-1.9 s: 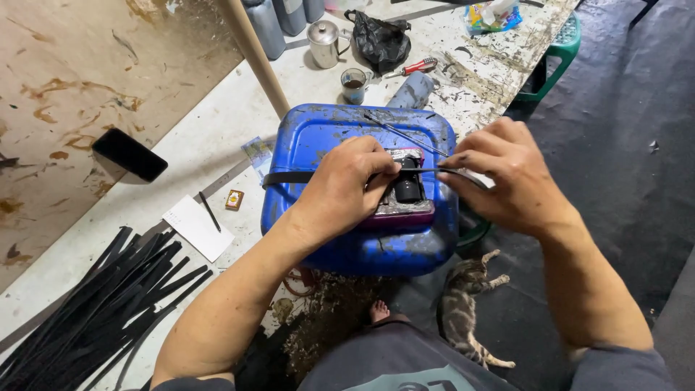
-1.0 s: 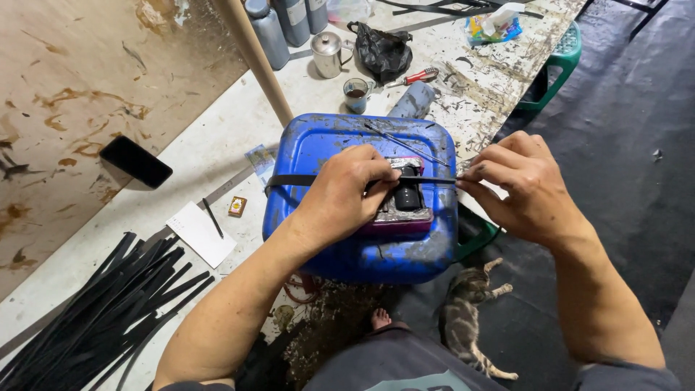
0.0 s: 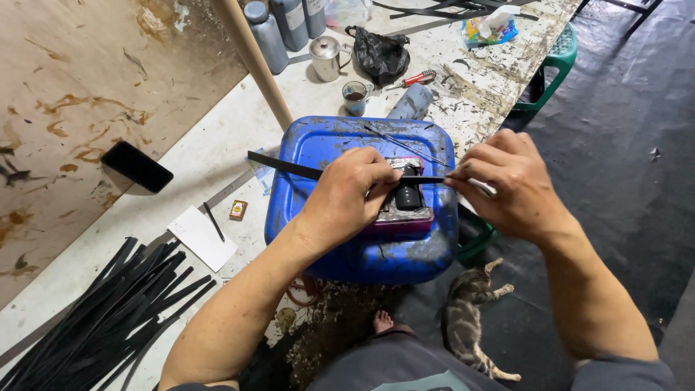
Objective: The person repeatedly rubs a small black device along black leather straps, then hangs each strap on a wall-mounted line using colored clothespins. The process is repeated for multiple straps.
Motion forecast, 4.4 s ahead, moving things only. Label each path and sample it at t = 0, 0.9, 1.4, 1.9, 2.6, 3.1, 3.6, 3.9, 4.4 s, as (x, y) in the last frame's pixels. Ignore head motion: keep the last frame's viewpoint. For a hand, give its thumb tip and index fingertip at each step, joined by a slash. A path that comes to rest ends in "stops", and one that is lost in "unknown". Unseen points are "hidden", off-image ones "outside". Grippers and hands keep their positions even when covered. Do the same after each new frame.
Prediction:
black leather strap: (424, 180) (412, 179) (405, 178) (391, 176) (407, 178) (413, 176) (411, 177) (421, 178) (428, 178)
left hand: (392, 180)/(393, 185) (394, 181)/(395, 185) (392, 177)/(396, 182) (378, 176)/(381, 174) (396, 179)/(397, 180) (394, 179)/(396, 180) (391, 180)/(392, 181) (389, 182)/(391, 183) (393, 179)/(413, 182)
right hand: (449, 180)/(458, 182) (421, 179)/(429, 176) (411, 176)/(423, 179) (405, 172)/(415, 176) (417, 174)/(424, 176) (426, 175)/(433, 173) (424, 176)/(434, 176) (451, 176)/(461, 180) (444, 173)/(455, 178)

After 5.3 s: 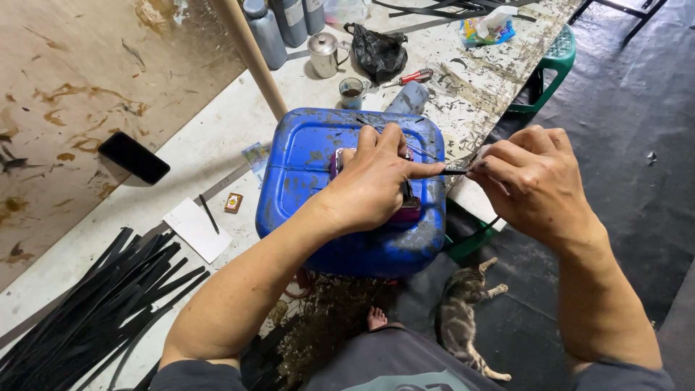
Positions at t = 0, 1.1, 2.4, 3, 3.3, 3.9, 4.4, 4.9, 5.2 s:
black leather strap: (456, 172) outside outside outside hidden outside outside outside outside
left hand: (393, 180)/(445, 168) outside outside unknown
right hand: (469, 167)/(480, 171) outside outside outside outside outside outside outside outside

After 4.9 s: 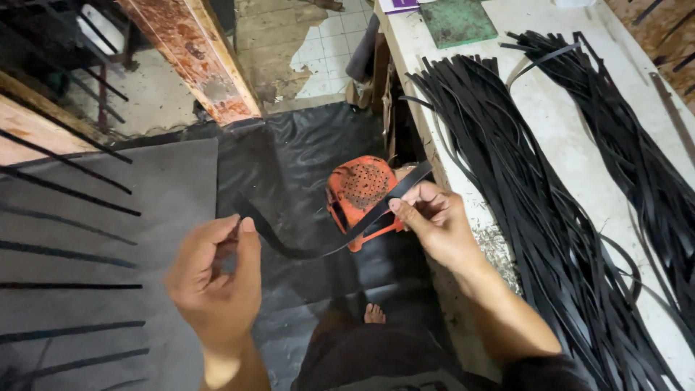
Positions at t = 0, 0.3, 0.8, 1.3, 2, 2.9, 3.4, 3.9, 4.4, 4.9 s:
black leather strap: (364, 223) (377, 172) (370, 85) outside outside outside hidden hidden hidden hidden
left hand: (245, 224)/(240, 225) (269, 186)/(267, 185) (262, 115)/(262, 116) (281, 56)/(278, 63) outside outside unknown
right hand: (392, 203)/(400, 214) (397, 157)/(401, 168) (383, 80)/(393, 90) outside outside outside unknown

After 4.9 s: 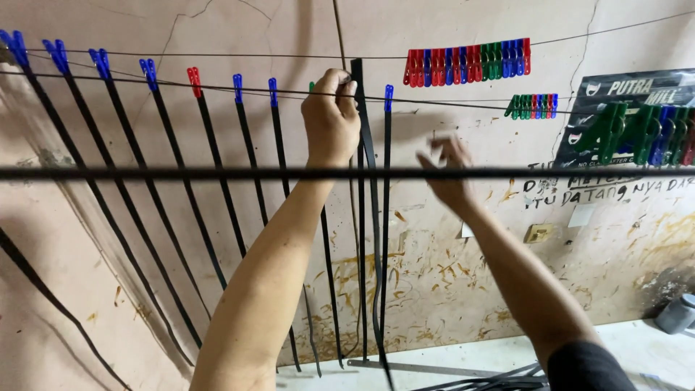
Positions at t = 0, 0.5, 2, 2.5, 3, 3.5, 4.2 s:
black leather strap: (376, 234) (341, 219) (335, 214) (339, 213) (344, 216) (327, 224) (227, 245)
red clothespin: (410, 67) (412, 60) (325, 45) (326, 56) (331, 56) (309, 62) (173, 74)
left hand: (347, 83)/(351, 84) (341, 89)/(343, 83) (321, 99)/(333, 98) (324, 93)/(319, 98) (325, 91)/(329, 89) (305, 136)/(301, 118) (119, 261)/(108, 228)
right hand: (418, 155)/(431, 149) (403, 70)/(409, 56) (321, 30)/(320, 27) (323, 38)/(323, 32) (326, 42)/(325, 35) (305, 42)/(308, 41) (206, 45)/(212, 51)

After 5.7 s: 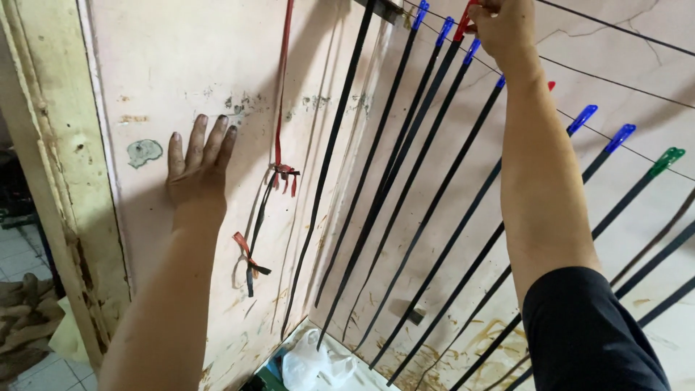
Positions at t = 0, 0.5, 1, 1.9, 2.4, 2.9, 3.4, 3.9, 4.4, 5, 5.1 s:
black leather strap: (382, 193) (362, 190) (343, 187) (350, 208) (350, 208) (350, 208) (350, 208) hidden hidden hidden hidden
red clothespin: (464, 22) (440, 11) (417, 1) hidden hidden hidden hidden hidden hidden hidden hidden
left hand: (184, 188)/(231, 132) (186, 195)/(229, 132) (176, 195)/(231, 135) (204, 183)/(231, 133) outside outside outside outside outside outside outside

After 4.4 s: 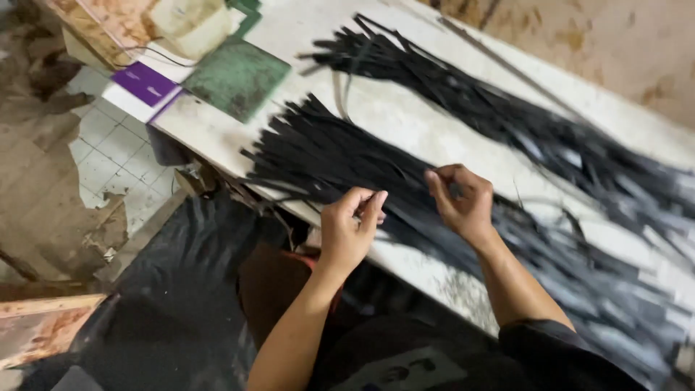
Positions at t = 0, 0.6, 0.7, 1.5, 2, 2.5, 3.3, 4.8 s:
left hand: (382, 188)/(379, 197) (508, 264)/(506, 263) (514, 268)/(512, 264) (604, 341)/(614, 333) (668, 340)/(677, 334) (672, 307)/(681, 299) (689, 296)/(694, 287) outside
right hand: (429, 166)/(433, 177) (546, 240)/(548, 252) (552, 248)/(555, 260) (619, 342)/(624, 360) (680, 350)/(680, 360) (598, 296)/(602, 292) (558, 287)/(564, 282) outside

